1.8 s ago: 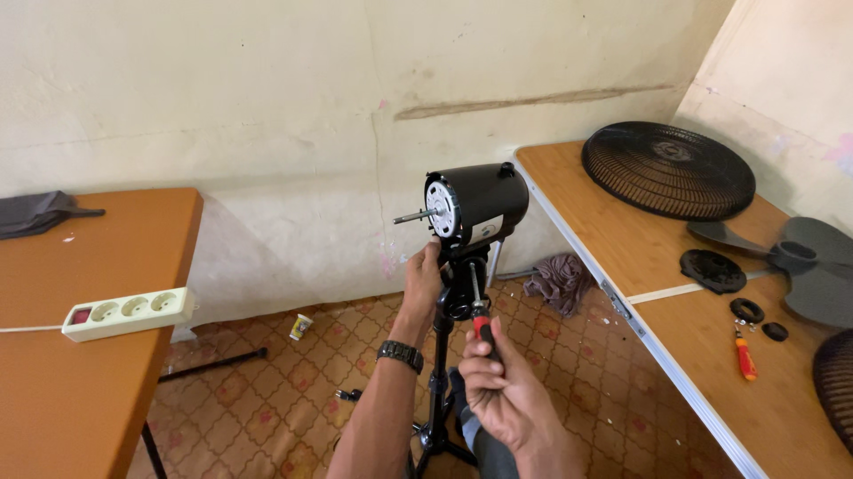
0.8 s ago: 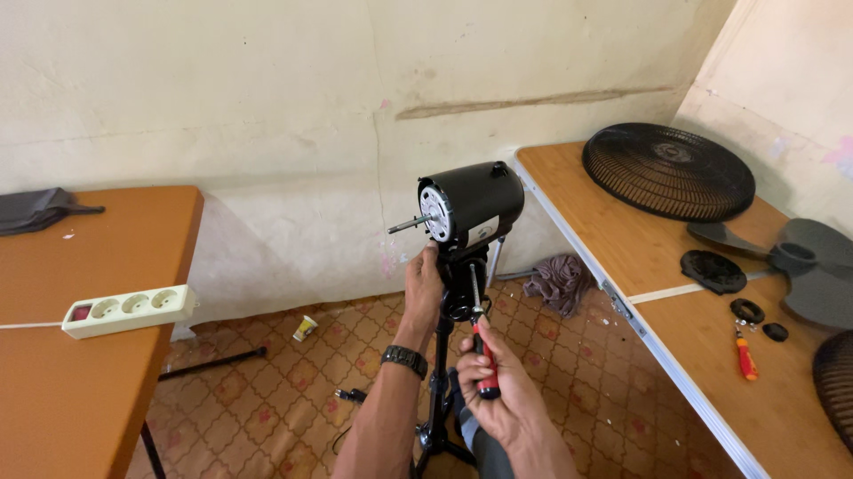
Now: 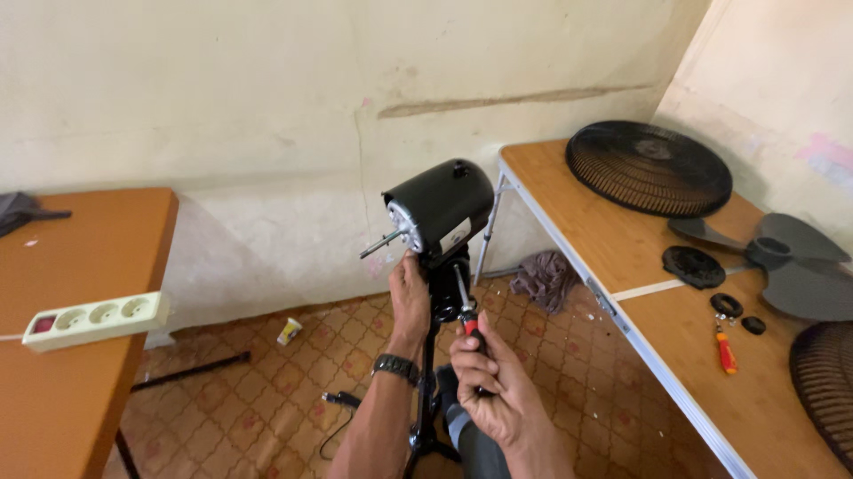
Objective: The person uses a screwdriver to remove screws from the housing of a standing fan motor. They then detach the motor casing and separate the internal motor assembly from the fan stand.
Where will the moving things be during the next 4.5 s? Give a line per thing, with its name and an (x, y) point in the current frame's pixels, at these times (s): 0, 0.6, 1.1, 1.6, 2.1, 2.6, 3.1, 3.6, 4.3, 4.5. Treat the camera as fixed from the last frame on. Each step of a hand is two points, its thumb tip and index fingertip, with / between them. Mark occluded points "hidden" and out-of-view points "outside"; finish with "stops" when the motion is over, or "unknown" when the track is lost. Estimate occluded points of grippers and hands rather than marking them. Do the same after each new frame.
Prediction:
black fan motor on stand: (439, 213) (445, 211) stops
left hand: (410, 251)/(430, 264) (413, 250)/(428, 250) (412, 247)/(426, 253) (411, 243)/(422, 251) (410, 241)/(419, 249) (414, 241)/(422, 251) (416, 242)/(432, 244) (415, 243)/(436, 246) (412, 244)/(433, 244) (411, 243)/(429, 248)
right hand: (489, 318)/(466, 330) (489, 317)/(474, 331) (467, 322)/(453, 337) (463, 321)/(453, 340) (484, 312)/(470, 326) (478, 317)/(456, 334) (475, 317)/(465, 333) (487, 318)/(457, 333) (480, 323)/(467, 335) (479, 334)/(475, 344)

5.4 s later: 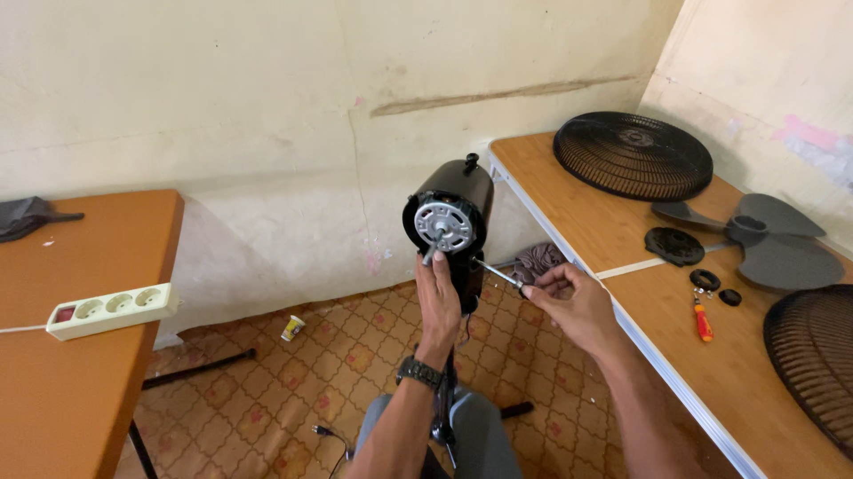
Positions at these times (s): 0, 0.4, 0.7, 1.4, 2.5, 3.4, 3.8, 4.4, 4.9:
red and black screwdriver: (522, 286) (529, 281) (524, 281) (520, 285) (513, 277) (512, 269) (517, 264) (518, 277) (528, 276)
left hand: (440, 258)/(426, 253) (439, 268)/(414, 260) (434, 265)/(414, 254) (432, 258)/(422, 248) (425, 259)/(410, 248) (423, 253)/(407, 241) (426, 254)/(423, 247) (427, 257)/(414, 244) (424, 254)/(423, 249)
right hand: (526, 290)/(537, 287) (545, 283)/(551, 270) (523, 294)/(527, 269) (521, 296)/(532, 291) (516, 292)/(522, 277) (522, 283)/(526, 264) (517, 279)/(528, 262) (532, 295)/(542, 284) (547, 288)/(561, 272)

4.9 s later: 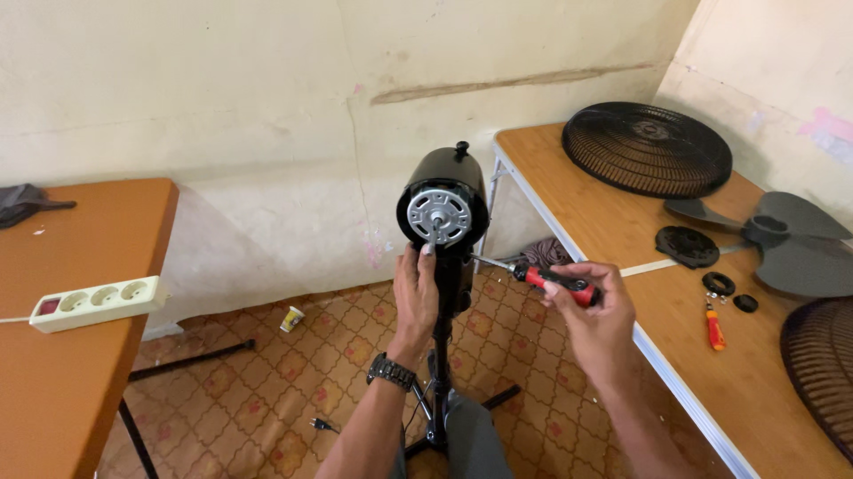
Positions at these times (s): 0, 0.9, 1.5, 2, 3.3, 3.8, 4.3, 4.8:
right hand: (553, 289)/(569, 272) (550, 286)/(560, 276) (553, 279)/(558, 293) (549, 275)/(567, 290) (561, 266)/(569, 270) (555, 273)/(566, 299) (559, 274)/(564, 278) (555, 283)/(563, 279)

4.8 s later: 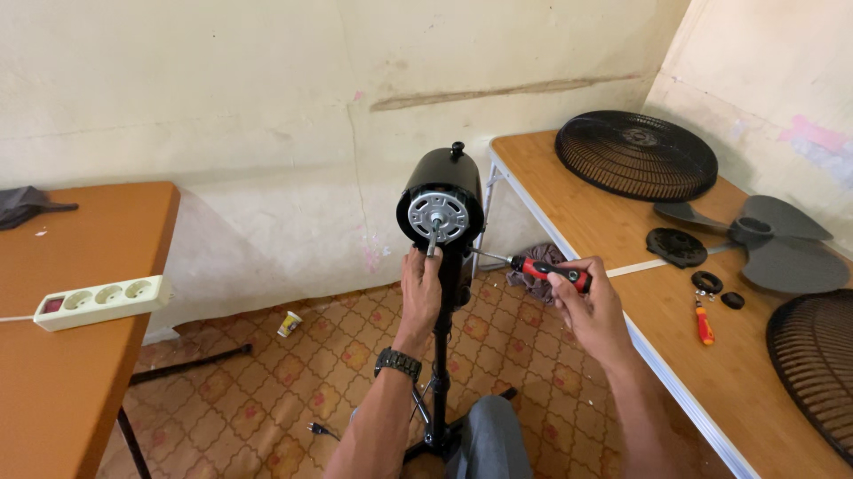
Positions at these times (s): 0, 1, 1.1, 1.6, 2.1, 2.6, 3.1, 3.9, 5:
left hand: (435, 252)/(437, 246) (406, 219)/(430, 220) (407, 218)/(430, 220) (448, 261)/(428, 236) (442, 255)/(438, 243) (442, 232)/(440, 256) (438, 243)/(442, 245) (437, 247)/(442, 245) (432, 248)/(439, 246)
right hand: (553, 279)/(560, 276) (551, 275)/(551, 295) (550, 276)/(552, 290) (549, 281)/(564, 281) (545, 278)/(554, 300) (542, 279)/(550, 296) (553, 281)/(565, 277) stops

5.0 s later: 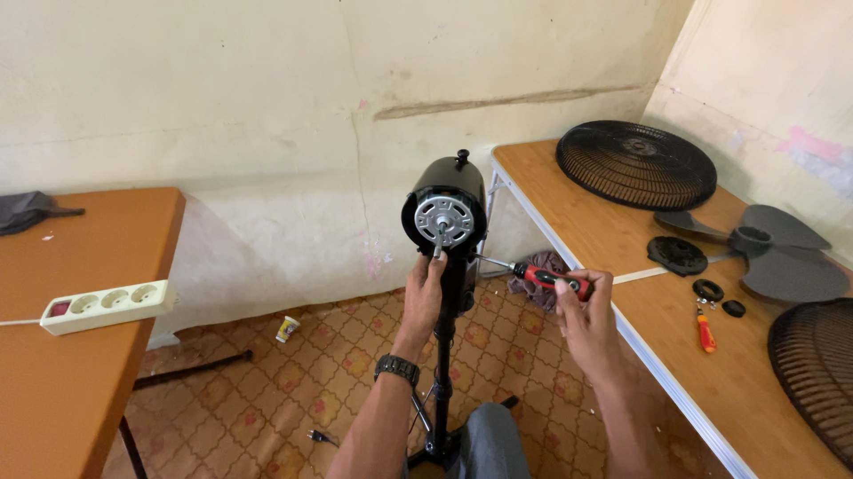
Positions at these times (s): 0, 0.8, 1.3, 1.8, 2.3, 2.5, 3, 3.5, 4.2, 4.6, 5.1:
red and black screwdriver: (530, 274) (531, 275) (530, 273) (532, 280) (526, 271) (528, 278) (527, 272) (528, 277) (534, 274) (535, 292) (533, 275)
black fan motor on stand: (445, 212) (445, 209) (446, 209) (446, 210) (441, 206) (445, 208) (448, 210) (452, 210) (459, 213) stops
right hand: (559, 280)/(568, 280) (557, 270)/(564, 296) (556, 288)/(570, 273) (559, 267)/(560, 312) (530, 293)/(535, 269) (540, 269)/(529, 292) (532, 278)/(539, 276) (540, 288)/(542, 289) (540, 291)/(546, 271) (537, 276)/(539, 300) (533, 286)/(546, 276)

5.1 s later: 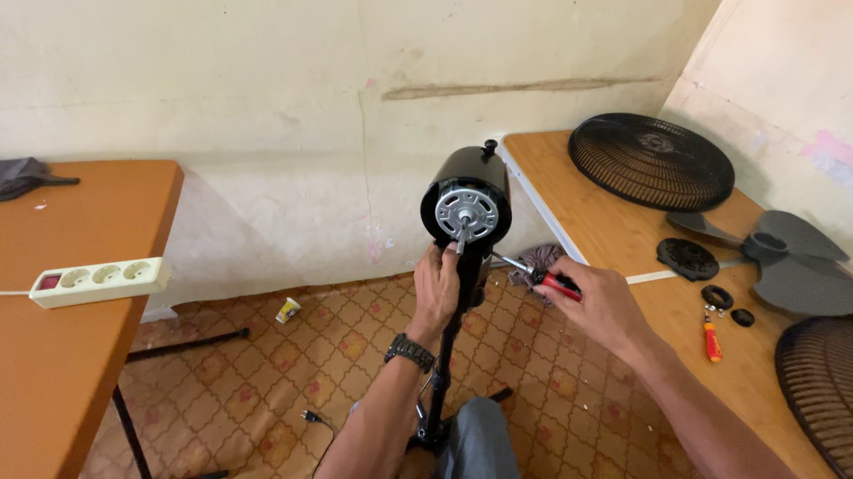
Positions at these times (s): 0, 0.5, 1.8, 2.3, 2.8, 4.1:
red and black screwdriver: (538, 277) (532, 275) (526, 284) (527, 279) (527, 290) (521, 345)
black fan motor on stand: (467, 205) (457, 206) (452, 210) (450, 208) (454, 206) (435, 200)
left hand: (450, 245)/(453, 246) (443, 249)/(446, 254) (435, 247)/(441, 255) (433, 250)/(439, 250) (438, 254)/(438, 244) (438, 307)/(420, 269)
right hand: (538, 289)/(552, 279) (533, 290)/(543, 287) (534, 286)/(536, 294) (533, 293)/(542, 282) (527, 283)/(532, 306) (528, 346)/(525, 359)

